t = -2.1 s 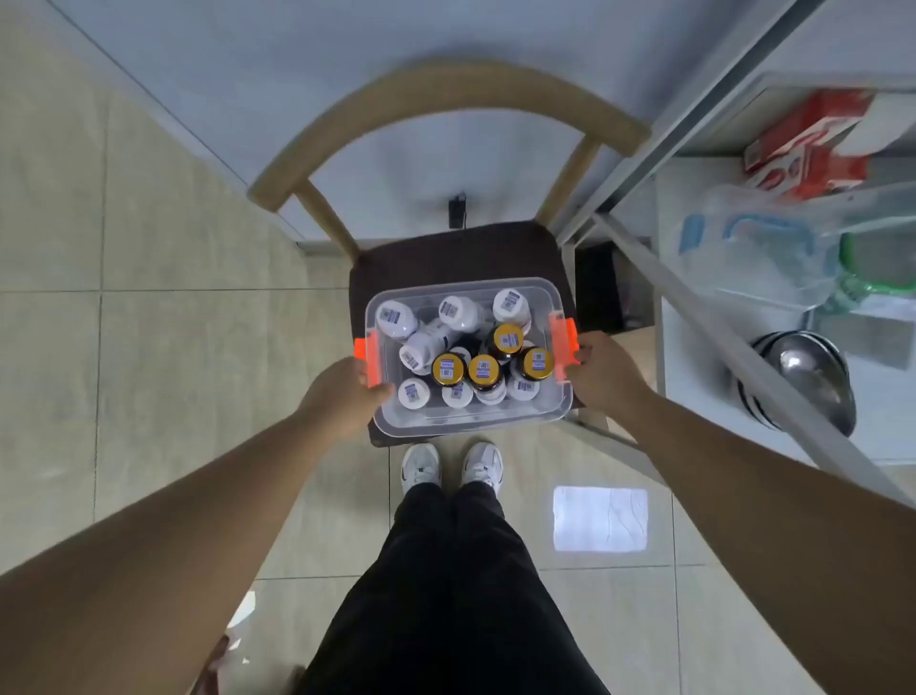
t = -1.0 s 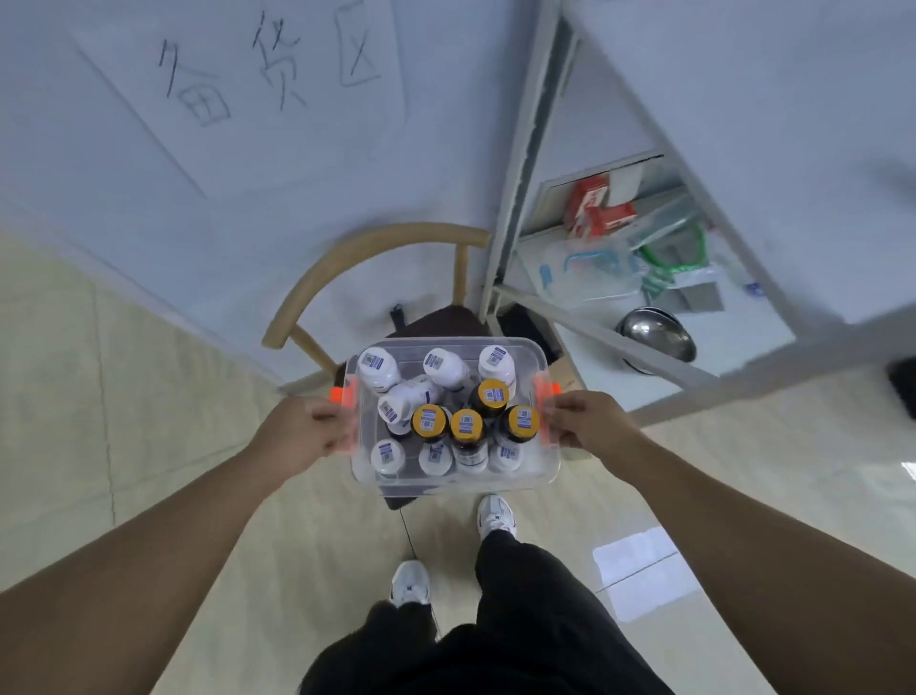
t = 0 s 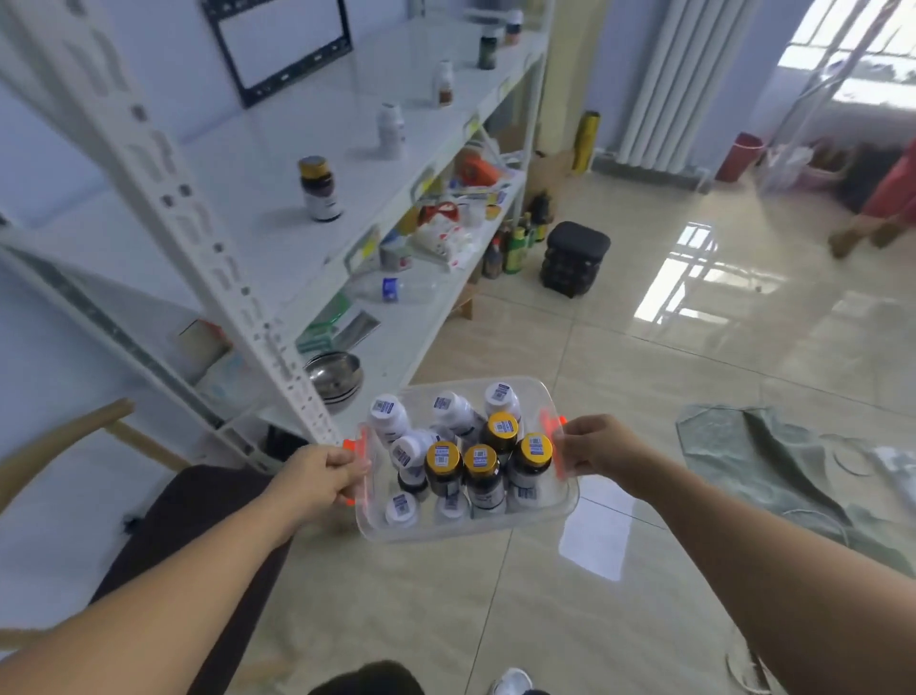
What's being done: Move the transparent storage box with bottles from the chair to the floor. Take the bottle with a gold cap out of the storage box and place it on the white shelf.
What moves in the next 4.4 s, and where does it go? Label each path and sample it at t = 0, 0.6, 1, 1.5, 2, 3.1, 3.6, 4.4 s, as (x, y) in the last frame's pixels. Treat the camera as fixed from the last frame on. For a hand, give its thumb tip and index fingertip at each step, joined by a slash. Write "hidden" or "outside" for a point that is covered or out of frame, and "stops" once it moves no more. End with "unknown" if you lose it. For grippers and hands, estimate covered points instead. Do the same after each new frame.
transparent storage box with orange latches: (461, 459) (561, 309) (595, 236) (607, 169) (598, 158) (582, 215) stops
dark bottle with gold cap: (444, 466) (444, 466) (444, 466) (444, 466) (444, 466) (444, 466) (444, 466) (589, 151)
dark bottle with gold cap: (484, 474) (484, 474) (484, 474) (484, 474) (484, 474) (484, 474) (484, 474) (605, 162)
left hand: (367, 466)/(370, 475) (495, 284)/(499, 288) (541, 203)/(543, 211) (566, 142)/(567, 145) (563, 139)/(563, 141) (557, 197)/(558, 197) (570, 189)/(567, 191) (590, 159)/(589, 159)
right hand: (554, 439)/(555, 450) (640, 312)/(640, 327) (657, 241)/(655, 248) (657, 170)/(657, 176) (641, 150)/(641, 153) (615, 214)/(615, 218) (603, 190)/(604, 190) (603, 164)/(609, 166)

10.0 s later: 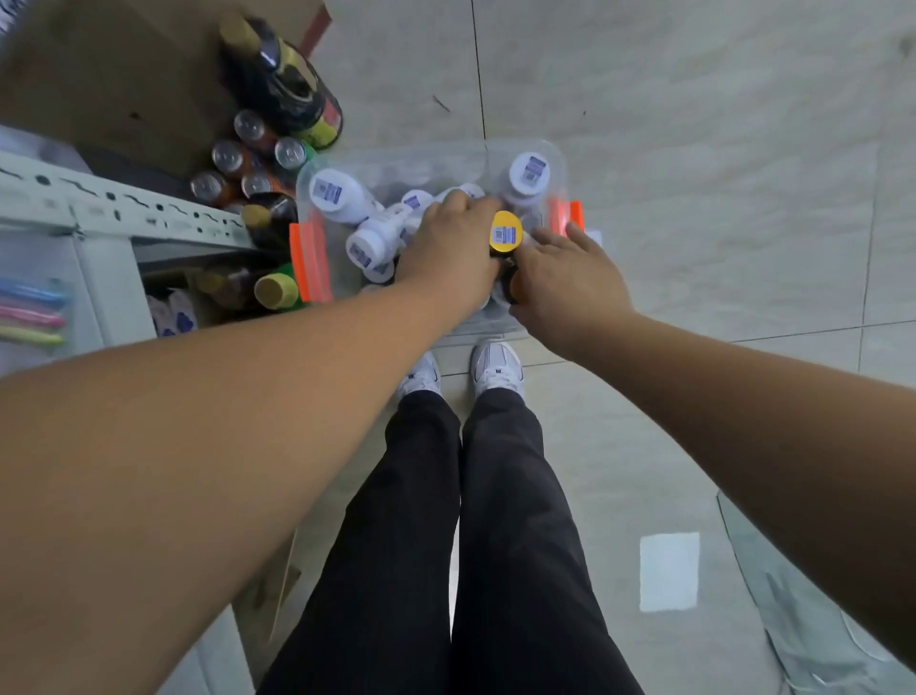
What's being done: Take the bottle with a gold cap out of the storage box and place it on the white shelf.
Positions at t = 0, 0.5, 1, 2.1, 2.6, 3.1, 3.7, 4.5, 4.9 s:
dark bottle with gold cap: (511, 282) outside hidden hidden hidden hidden hidden hidden hidden
left hand: (496, 257)/(496, 218) outside unknown
right hand: (524, 297)/(527, 272) (702, 20)/outside unknown

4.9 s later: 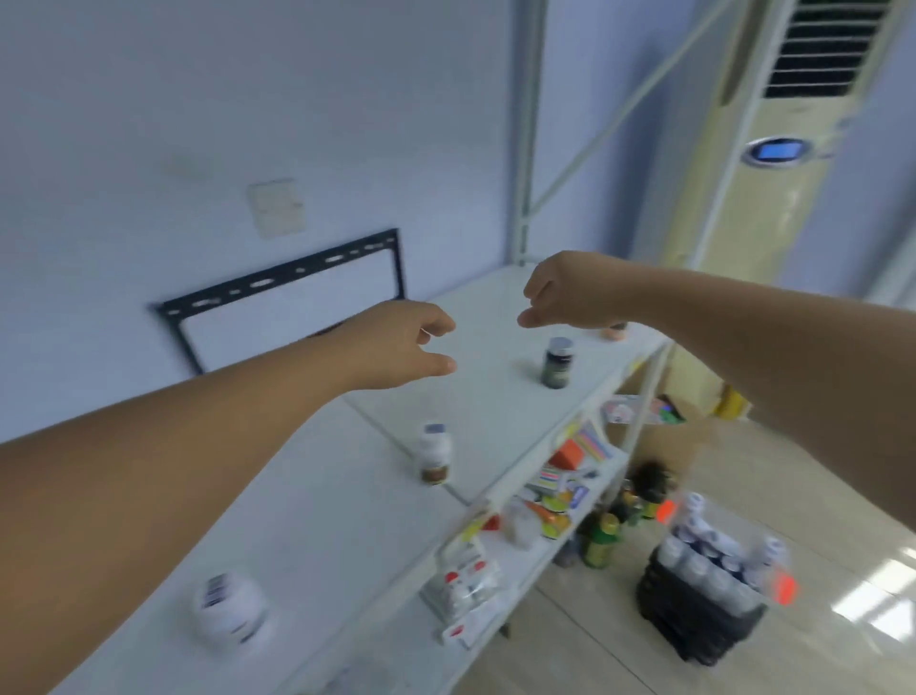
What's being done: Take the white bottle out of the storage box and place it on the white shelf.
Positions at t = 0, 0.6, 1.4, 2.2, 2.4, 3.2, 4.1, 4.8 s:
white bottle: (696, 527) (696, 527) (696, 527) (715, 509) (731, 473) (818, 244) (489, 353) (179, 524)
white bottle: (723, 542) (723, 542) (723, 542) (733, 529) (754, 505) (877, 249) (521, 302) (202, 462)
left hand: (456, 366)/(454, 327) (770, 428)/(764, 407) (717, 493)/(711, 488) (716, 509)/(710, 500) (736, 471)/(732, 467) (834, 235)/(813, 238) (497, 333)/(470, 335) (185, 514)/(163, 519)
right hand: (518, 321)/(539, 306) (864, 440)/(869, 432) (767, 516)/(768, 516) (726, 528)/(734, 525) (746, 499)/(757, 502) (861, 240)/(866, 244) (505, 299)/(501, 296) (182, 470)/(200, 458)

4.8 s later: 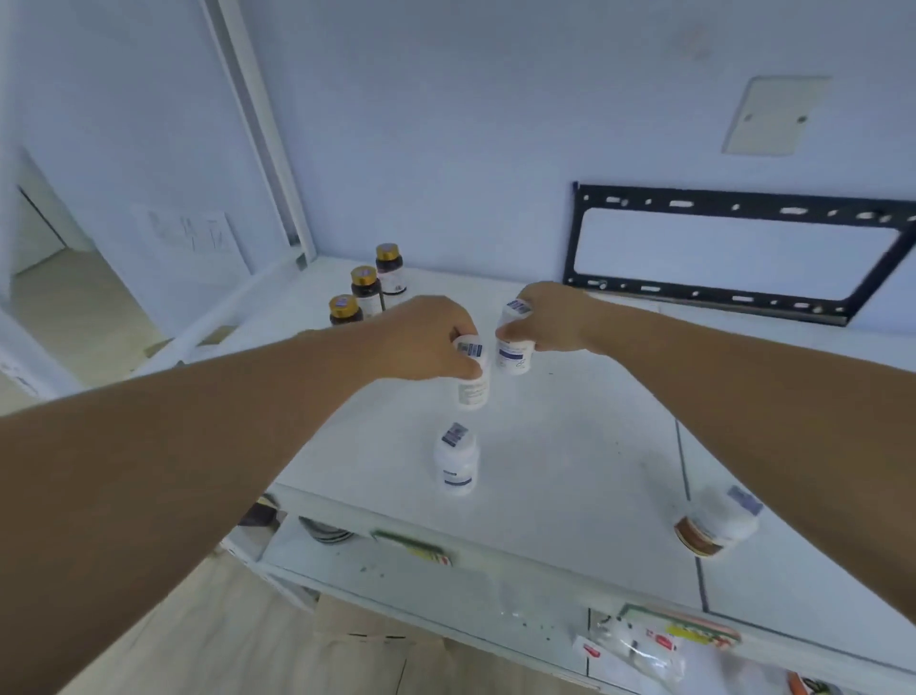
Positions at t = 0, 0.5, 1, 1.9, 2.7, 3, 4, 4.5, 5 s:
left hand: (477, 368)/(465, 359) (506, 347)/(502, 321) outside outside outside outside outside unknown
right hand: (500, 334)/(517, 334) (509, 340)/(542, 301) outside unknown

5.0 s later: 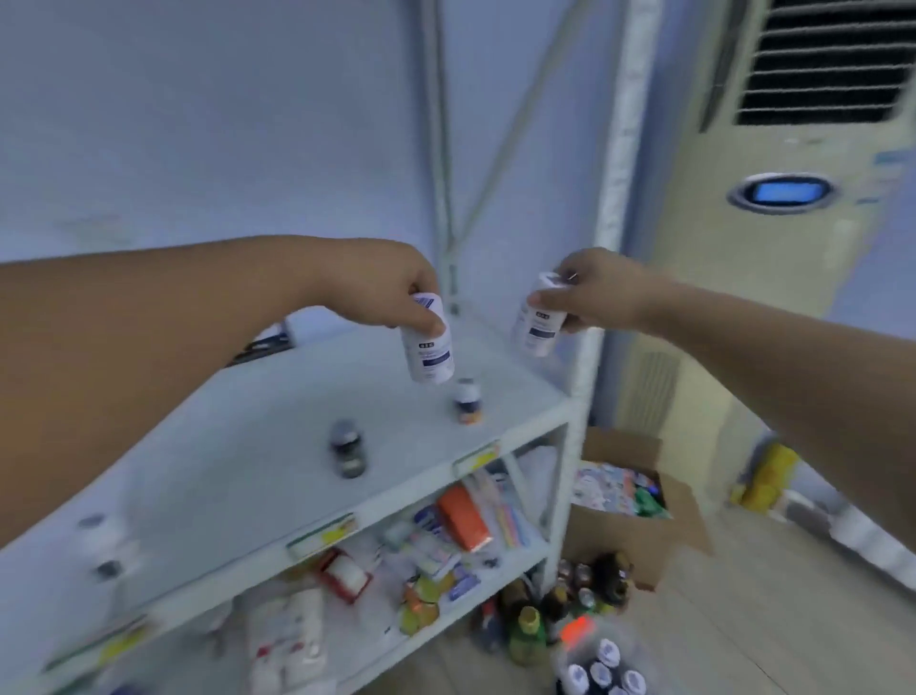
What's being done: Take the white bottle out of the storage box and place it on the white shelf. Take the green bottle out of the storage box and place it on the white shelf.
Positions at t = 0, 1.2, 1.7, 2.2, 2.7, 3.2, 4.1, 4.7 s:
white bottle: (426, 340) outside outside outside hidden hidden hidden hidden
white bottle: (541, 317) outside outside outside hidden hidden hidden hidden
green bottle with silver cap: (599, 675) (599, 675) (599, 675) (599, 675) (599, 675) (599, 675) (599, 675) (616, 663)
left hand: (440, 328)/(425, 328) outside outside outside (193, 435)/(229, 402) (554, 616)/(562, 589) (600, 639)/(599, 632) (595, 673)/(606, 673)
right hand: (529, 299)/(559, 310) outside outside outside/(18, 364) (261, 427)/(309, 403) (650, 635)/(686, 656) (643, 688)/outside outside

